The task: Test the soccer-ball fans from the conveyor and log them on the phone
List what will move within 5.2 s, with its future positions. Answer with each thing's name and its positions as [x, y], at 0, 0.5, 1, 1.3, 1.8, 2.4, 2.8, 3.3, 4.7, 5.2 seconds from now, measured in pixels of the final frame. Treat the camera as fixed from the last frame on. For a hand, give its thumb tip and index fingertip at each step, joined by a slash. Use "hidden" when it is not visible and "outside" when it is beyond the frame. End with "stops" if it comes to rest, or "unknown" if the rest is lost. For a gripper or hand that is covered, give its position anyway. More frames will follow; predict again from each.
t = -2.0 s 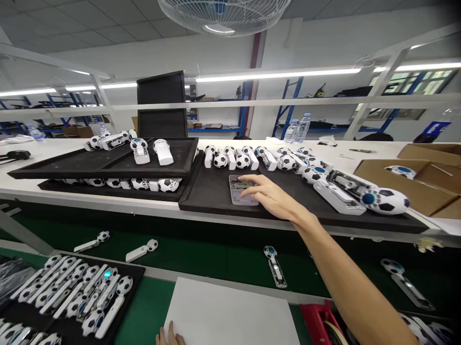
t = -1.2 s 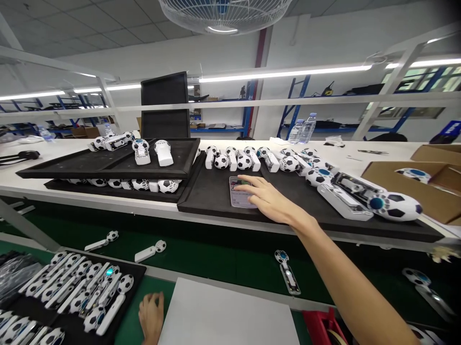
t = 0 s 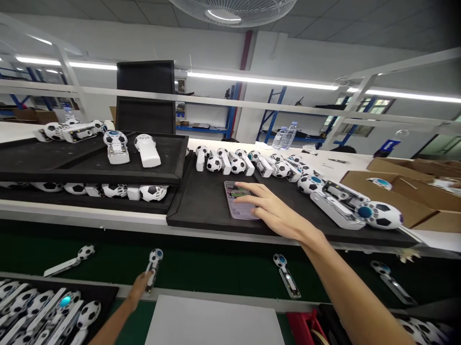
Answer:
white soccer-ball handheld fan: [153, 268] outside outside hidden hidden hidden outside hidden hidden hidden
left hand: [155, 268]/[154, 278] [194, 319]/[191, 312] [200, 338]/[187, 318] outside/[197, 333] outside outside/[230, 336] outside/[233, 314] outside/[245, 320] unknown
right hand: [252, 209]/[233, 205] [251, 205]/[233, 200] [256, 203]/[238, 200] [256, 204]/[239, 206] [256, 205]/[238, 207] [259, 202]/[242, 206] [258, 202]/[241, 206] [257, 204]/[241, 209] [255, 208]/[236, 210] [263, 201]/[252, 215]

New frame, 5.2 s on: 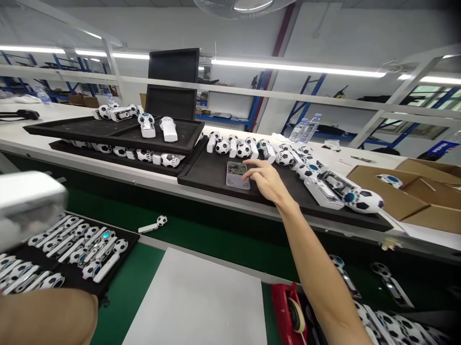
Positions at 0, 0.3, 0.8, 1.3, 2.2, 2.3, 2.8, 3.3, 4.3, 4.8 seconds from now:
white soccer-ball handheld fan: hidden hidden [194, 276] [203, 269] [208, 272] [208, 273] [208, 280] [204, 297] hidden hidden
right hand: [253, 173]/[243, 184] [254, 174]/[241, 178] [248, 175]/[235, 176] [249, 176]/[236, 177] [246, 176]/[233, 174] [246, 178]/[232, 176] [244, 178]/[230, 172] [243, 178]/[230, 174] [257, 180]/[248, 186] [245, 184]/[232, 181]

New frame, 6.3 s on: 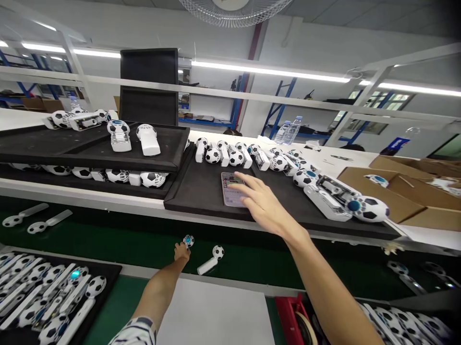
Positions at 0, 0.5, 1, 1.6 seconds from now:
white soccer-ball handheld fan: [186, 247] [198, 260] stops
white soccer-ball handheld fan: [211, 261] [217, 263] [216, 282] [214, 327]
left hand: [190, 249]/[185, 246] [222, 270]/[219, 260] unknown
right hand: [246, 197]/[230, 189] [244, 198]/[230, 186] [250, 194]/[235, 187] [255, 196]/[244, 190]

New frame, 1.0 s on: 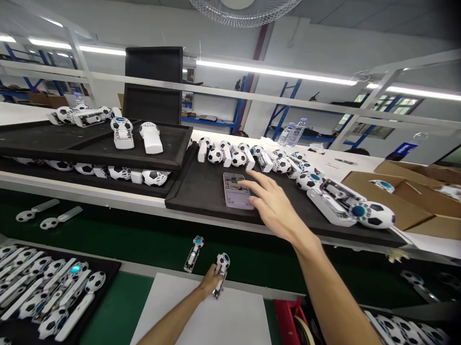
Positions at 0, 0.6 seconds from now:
white soccer-ball handheld fan: [220, 284] outside

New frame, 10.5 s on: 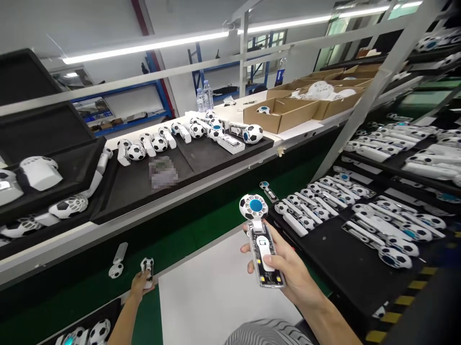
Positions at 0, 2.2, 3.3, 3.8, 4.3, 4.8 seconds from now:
white soccer-ball handheld fan: [261, 241] [217, 217] [176, 235] stops
white soccer-ball handheld fan: [147, 272] [152, 268] [149, 281] [75, 332] outside [177, 281]
left hand: [153, 269]/[152, 272] [167, 278]/[163, 252] [161, 291]/[156, 262] unknown
right hand: [262, 251]/[255, 220] [215, 224]/[216, 220] [165, 174]/[158, 182] [170, 171]/[164, 179] [164, 176]/[153, 178] [166, 172]/[156, 174]

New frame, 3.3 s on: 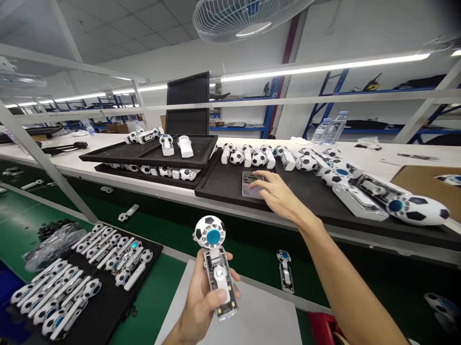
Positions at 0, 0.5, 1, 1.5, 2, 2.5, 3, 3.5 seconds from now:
white soccer-ball handheld fan: [217, 267] [173, 255] [128, 242] [220, 284] [220, 272] [221, 251] [220, 250] [223, 253]

